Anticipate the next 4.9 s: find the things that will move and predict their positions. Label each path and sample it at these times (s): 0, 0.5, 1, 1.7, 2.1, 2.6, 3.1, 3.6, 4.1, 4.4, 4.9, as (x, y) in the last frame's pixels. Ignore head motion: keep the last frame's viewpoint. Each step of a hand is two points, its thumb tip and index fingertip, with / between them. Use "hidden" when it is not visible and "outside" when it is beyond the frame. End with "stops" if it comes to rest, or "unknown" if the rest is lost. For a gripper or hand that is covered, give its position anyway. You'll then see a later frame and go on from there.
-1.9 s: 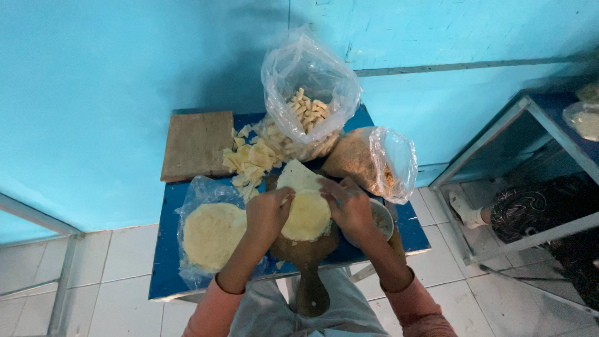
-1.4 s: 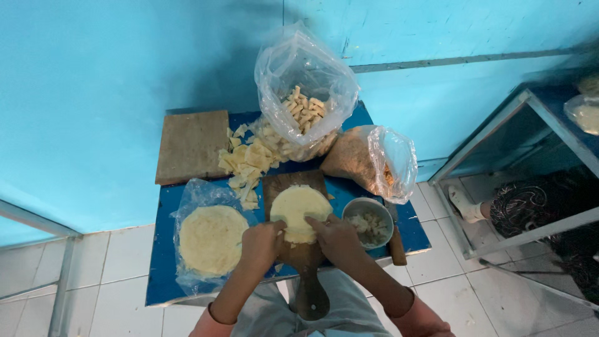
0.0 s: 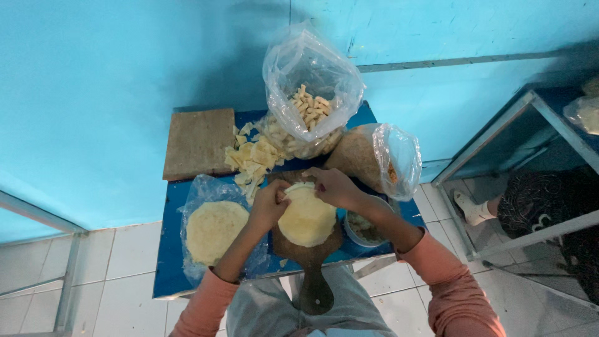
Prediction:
stack of round yellow pastry wrappers: (216, 233) (216, 233) (220, 232) (199, 209) (235, 220) (305, 236) (310, 237) (287, 235) (222, 241) (247, 230) (245, 233)
thin ragged pale yellow pastry wrapper: hidden hidden hidden hidden hidden hidden hidden hidden (367, 236) (336, 241) (309, 233)
left hand: (298, 195)/(295, 178) (261, 195)/(259, 177) (254, 239)/(249, 222) (184, 203)/(187, 204) (195, 220)/(199, 220) (290, 240)/(295, 239) (307, 247)/(300, 238) (259, 236)/(252, 235) (205, 234)/(196, 233) (224, 224)/(216, 217) (287, 234)/(300, 224)
right hand: (307, 192)/(296, 167) (309, 200)/(299, 173) (317, 247)/(310, 222) (323, 252)/(319, 231) (317, 247)/(316, 223) (300, 261)/(317, 222) (311, 248)/(325, 218) (345, 231)/(362, 208) (387, 225)/(407, 209) (363, 227)/(378, 207) (312, 268)/(313, 244)

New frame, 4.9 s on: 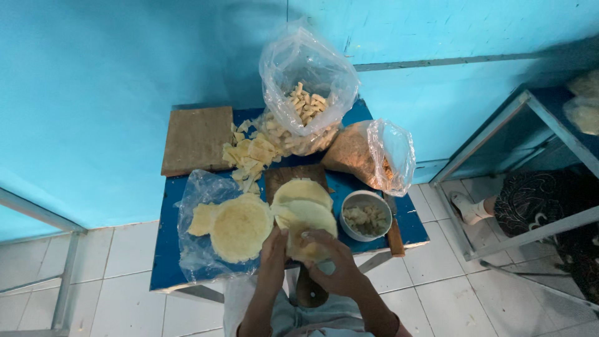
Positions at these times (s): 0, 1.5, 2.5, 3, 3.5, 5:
thin ragged pale yellow pastry wrapper: (305, 227) (308, 243) (305, 255) (306, 257) (305, 261) (314, 255)
left hand: (284, 229)/(296, 219) (307, 252)/(297, 246) (305, 250)/(297, 247) (303, 250)/(297, 248) (302, 248)/(298, 250) (303, 242)/(299, 241)
right hand: (308, 262)/(309, 238) (311, 255)/(316, 222) (309, 254)/(310, 217) (308, 253)/(306, 218) (308, 247)/(310, 217) (318, 243)/(328, 215)

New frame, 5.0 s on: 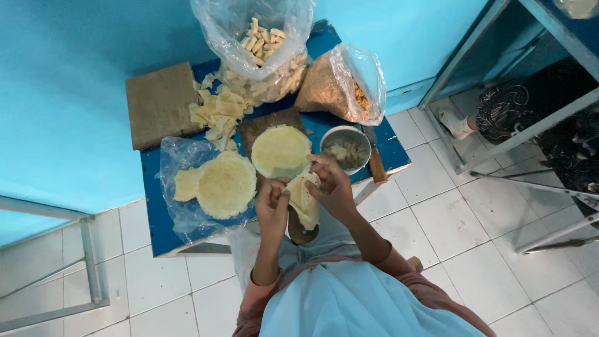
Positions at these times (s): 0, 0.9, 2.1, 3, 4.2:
round pale yellow pastry wrapper: hidden hidden (292, 184) (332, 160) (282, 153)
thin ragged pale yellow pastry wrapper: (302, 198) (298, 200) (271, 196) (232, 185) (223, 191)
left hand: (289, 188)/(285, 188) (286, 187)/(286, 180) (253, 186)/(244, 188) (202, 179)/(190, 170) (273, 174)/(275, 169)
right hand: (305, 186)/(310, 158) (293, 190)/(300, 154) (298, 178)/(302, 146) (328, 154)/(335, 127) (307, 167)/(295, 154)

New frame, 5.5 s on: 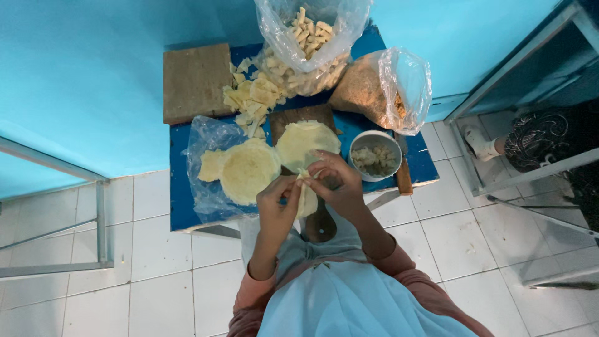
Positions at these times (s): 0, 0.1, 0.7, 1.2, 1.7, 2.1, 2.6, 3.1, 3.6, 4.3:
thin ragged pale yellow pastry wrapper: (306, 195) (306, 198) (305, 202) (285, 201) (293, 201) (304, 194) (308, 197) (308, 197) (307, 198) (317, 178)
small torn pastry scrap: hidden hidden (313, 172) (525, 312) hidden hidden hidden hidden hidden hidden
left hand: (300, 181)/(299, 180) (299, 183)/(298, 181) (298, 185)/(297, 184) (274, 187)/(274, 187) (280, 185)/(280, 183) (298, 182)/(296, 175) (309, 192)/(302, 193) (298, 194)/(296, 192) (288, 187)/(289, 185) (290, 179)/(292, 174)
right hand: (307, 180)/(314, 153) (310, 178)/(315, 153) (313, 176)/(321, 150) (502, 295)/(543, 313) (317, 189)/(310, 168) (308, 192)/(314, 166) (310, 194)/(317, 160) (317, 191)/(321, 161) (311, 199)/(320, 159) (330, 186)/(346, 140)

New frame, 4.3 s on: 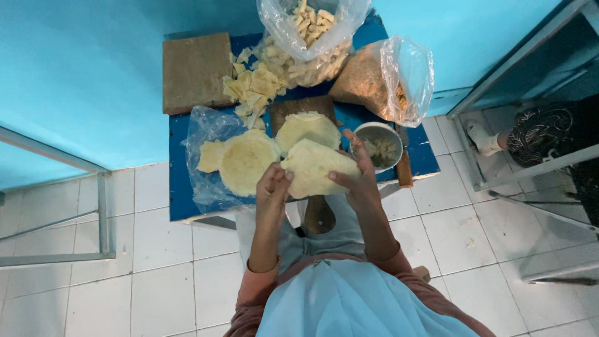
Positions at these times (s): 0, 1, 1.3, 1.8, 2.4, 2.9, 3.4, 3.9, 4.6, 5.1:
thin ragged pale yellow pastry wrapper: (316, 169) (316, 190) (324, 182) (313, 189) (317, 178) (321, 186) (321, 189) (302, 177) (311, 182) (307, 190)
left hand: (290, 170)/(291, 165) (308, 182)/(304, 177) (326, 209)/(314, 190) (302, 182)/(301, 182) (312, 185)/(310, 178) (313, 189)/(310, 184) (316, 190)/(312, 186) (325, 194)/(317, 189) (318, 196)/(315, 191) (318, 190)/(303, 191)
right hand: (330, 177)/(346, 132) (326, 179)/(333, 159) (336, 157)/(339, 135) (307, 202)/(317, 170) (329, 178)/(335, 155) (337, 178)/(337, 156) (336, 180)/(343, 158) (324, 193)/(340, 162) (327, 190)/(339, 161) (318, 194)/(332, 168)

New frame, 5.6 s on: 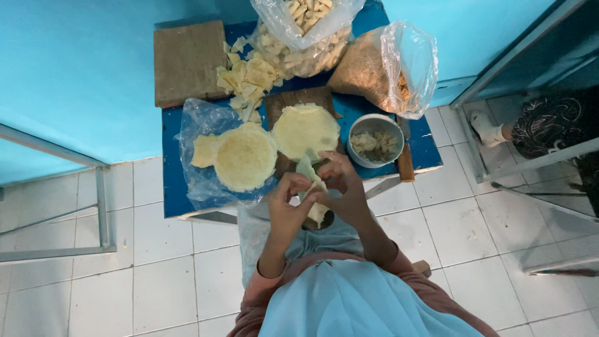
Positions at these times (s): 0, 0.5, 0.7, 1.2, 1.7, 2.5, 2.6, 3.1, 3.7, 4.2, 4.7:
thin ragged pale yellow pastry wrapper: (314, 190) (311, 198) (311, 202) (311, 194) (313, 184) (310, 179) (311, 179) (305, 188) (311, 188) (302, 188) (309, 187)
left hand: (316, 192)/(307, 183) (305, 187)/(302, 175) (309, 188)/(301, 186) (306, 189)/(297, 191) (315, 193)/(309, 188) (315, 191)/(319, 191) (308, 189)/(314, 184) (302, 189)/(306, 190) (299, 192)/(305, 197) (285, 182)/(293, 181) (292, 184)/(299, 188)
right hand: (313, 195)/(324, 157) (316, 183)/(325, 161) (314, 191)/(319, 171) (313, 193)/(322, 158) (324, 171)/(332, 145) (319, 189)/(326, 156) (324, 188)/(331, 155) (317, 200)/(321, 163) (329, 184)/(334, 156) (311, 204)/(314, 163) (330, 187)/(336, 150)

